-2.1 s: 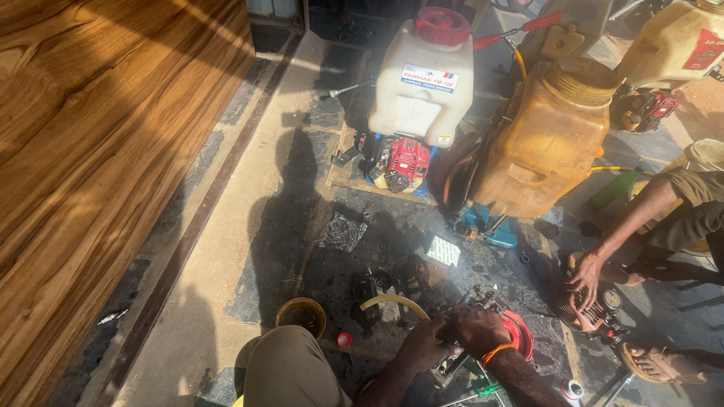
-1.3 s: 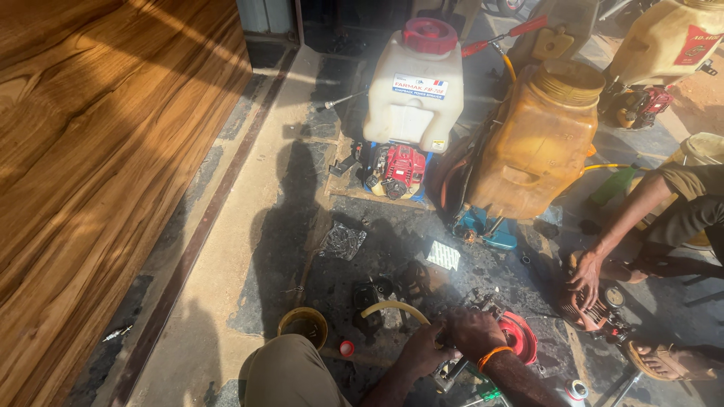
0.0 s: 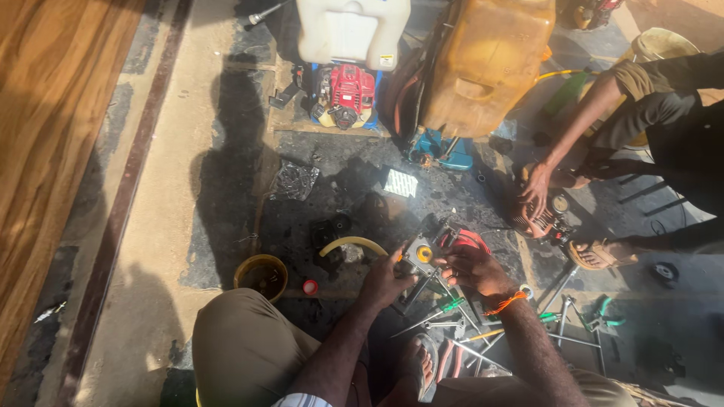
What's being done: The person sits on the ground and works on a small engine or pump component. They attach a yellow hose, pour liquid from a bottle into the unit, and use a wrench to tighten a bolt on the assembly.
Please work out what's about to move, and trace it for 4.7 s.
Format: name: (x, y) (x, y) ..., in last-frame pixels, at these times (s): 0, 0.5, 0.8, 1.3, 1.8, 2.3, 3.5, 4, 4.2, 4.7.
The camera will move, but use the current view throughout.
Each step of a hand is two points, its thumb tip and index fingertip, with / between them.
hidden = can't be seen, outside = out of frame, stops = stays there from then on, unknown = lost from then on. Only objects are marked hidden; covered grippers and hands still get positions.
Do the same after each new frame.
right hand: (453, 265)/(445, 258) (439, 277)/(440, 268) (435, 273)/(433, 265) (442, 278)/(437, 268) (426, 268)/(436, 255) (424, 268)/(429, 251) (426, 270)/(434, 265) (436, 230)/(431, 228) (429, 236)/(427, 231) (431, 245)/(431, 239)

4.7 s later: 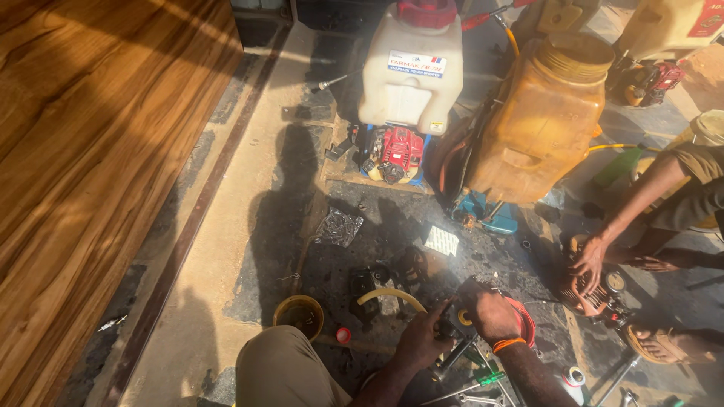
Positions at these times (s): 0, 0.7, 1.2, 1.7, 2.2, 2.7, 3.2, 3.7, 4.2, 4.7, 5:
grey metal pump assembly with yellow ring: (464, 318) (466, 321) (467, 320) (466, 321) (462, 323) (453, 317) (448, 319) (449, 318) (457, 326) (463, 323) (465, 320)
left hand: (454, 347)/(450, 299) (455, 349)/(448, 303) (457, 350)/(451, 301) (462, 350)/(453, 300) (478, 346)/(442, 306) (459, 339)/(441, 299) (451, 343)/(438, 303) (454, 349)/(439, 298) (458, 360)/(445, 303) (459, 354)/(446, 300) (462, 352)/(447, 300)
right hand: (471, 306)/(471, 299) (471, 308)/(477, 301) (462, 300)/(468, 293) (466, 302)/(469, 297) (536, 336)/(532, 324) outside outside outside outside outside outside

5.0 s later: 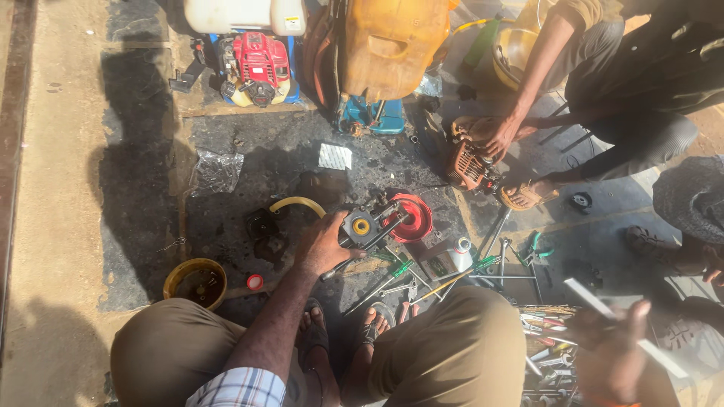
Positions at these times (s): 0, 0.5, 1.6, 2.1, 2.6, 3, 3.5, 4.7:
steel T-handle socket wrench: (617, 328) (517, 195) (464, 189) (464, 183) (409, 159) (437, 188) (429, 183) (448, 195)
right hand: (650, 308)/(613, 303) (600, 159)/(552, 194) (509, 147)/(492, 180) (445, 185)/(460, 163) (433, 149)/(429, 103) (436, 181)/(426, 164) (432, 145)/(444, 115) (428, 177)/(428, 160)

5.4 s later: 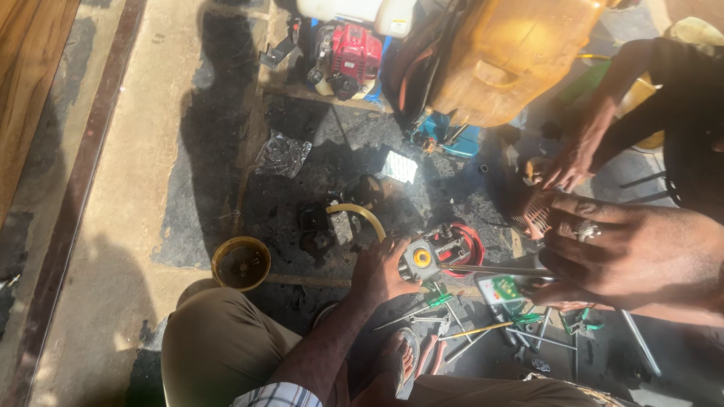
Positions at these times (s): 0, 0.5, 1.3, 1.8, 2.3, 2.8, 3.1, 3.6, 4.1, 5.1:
steel T-handle socket wrench: (554, 275) (570, 262) (511, 236) (507, 228) (511, 208) (497, 211) (478, 227) (491, 220) (493, 232) (529, 231)
left hand: (418, 287)/(406, 238) (423, 288)/(419, 235) (422, 289)/(406, 237) (423, 287)/(405, 237) (423, 286)/(408, 235) (425, 289)/(405, 241) (426, 289)/(406, 240) (428, 285)/(406, 237) (432, 283)/(405, 243) (428, 290)/(415, 237)
right hand: (582, 278)/(557, 242) (585, 248)/(583, 232) (603, 194)/(538, 197) (474, 214)/(471, 222) (551, 152)/(503, 150) (492, 210)/(473, 189) (471, 164)/(415, 176) (480, 230)/(497, 211) (474, 169)/(505, 188) (632, 184)/(657, 136)

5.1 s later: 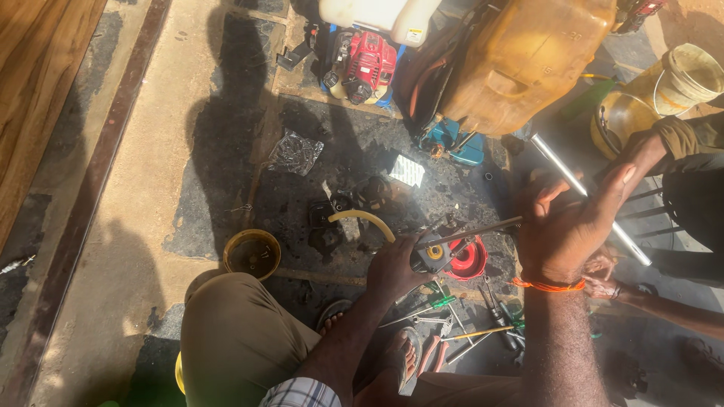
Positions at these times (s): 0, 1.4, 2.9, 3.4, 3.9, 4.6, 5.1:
steel T-handle socket wrench: (537, 216) (519, 231) (516, 205) (553, 240) (564, 275) (555, 261) (576, 273)
right hand: (633, 171)/(655, 132) (565, 205)/(525, 173) (493, 189)/(515, 186) (660, 209)/(561, 222) (678, 247)/(581, 263) (544, 236)/(559, 218) (579, 232)/(550, 190)

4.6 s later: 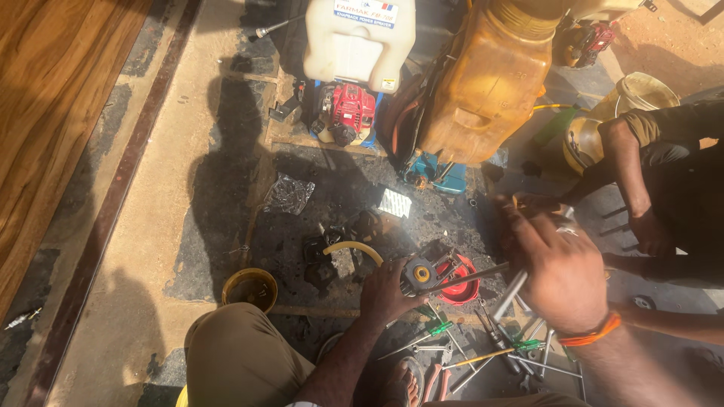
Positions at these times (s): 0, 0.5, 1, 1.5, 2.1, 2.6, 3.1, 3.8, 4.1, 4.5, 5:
grey metal pump assembly with yellow ring: (423, 274) (425, 278) (428, 280) (429, 283) (429, 283) (428, 280) (427, 283) (427, 279) (428, 278) (430, 282) (428, 288)
steel T-handle socket wrench: (515, 265) (528, 271) (499, 282) (504, 301) (514, 294) (514, 303) (502, 284) (527, 223) (520, 219) (508, 227) (503, 213)
right hand: (500, 242)/(516, 227) (522, 234)/(500, 202) (494, 242)/(459, 261) (505, 310)/(485, 287) (493, 285)/(497, 248) (505, 322)/(485, 280) (498, 270)/(496, 260) (618, 188)/(555, 196) (571, 170)/(528, 183) (493, 208)/(494, 222) (560, 152)/(532, 142)

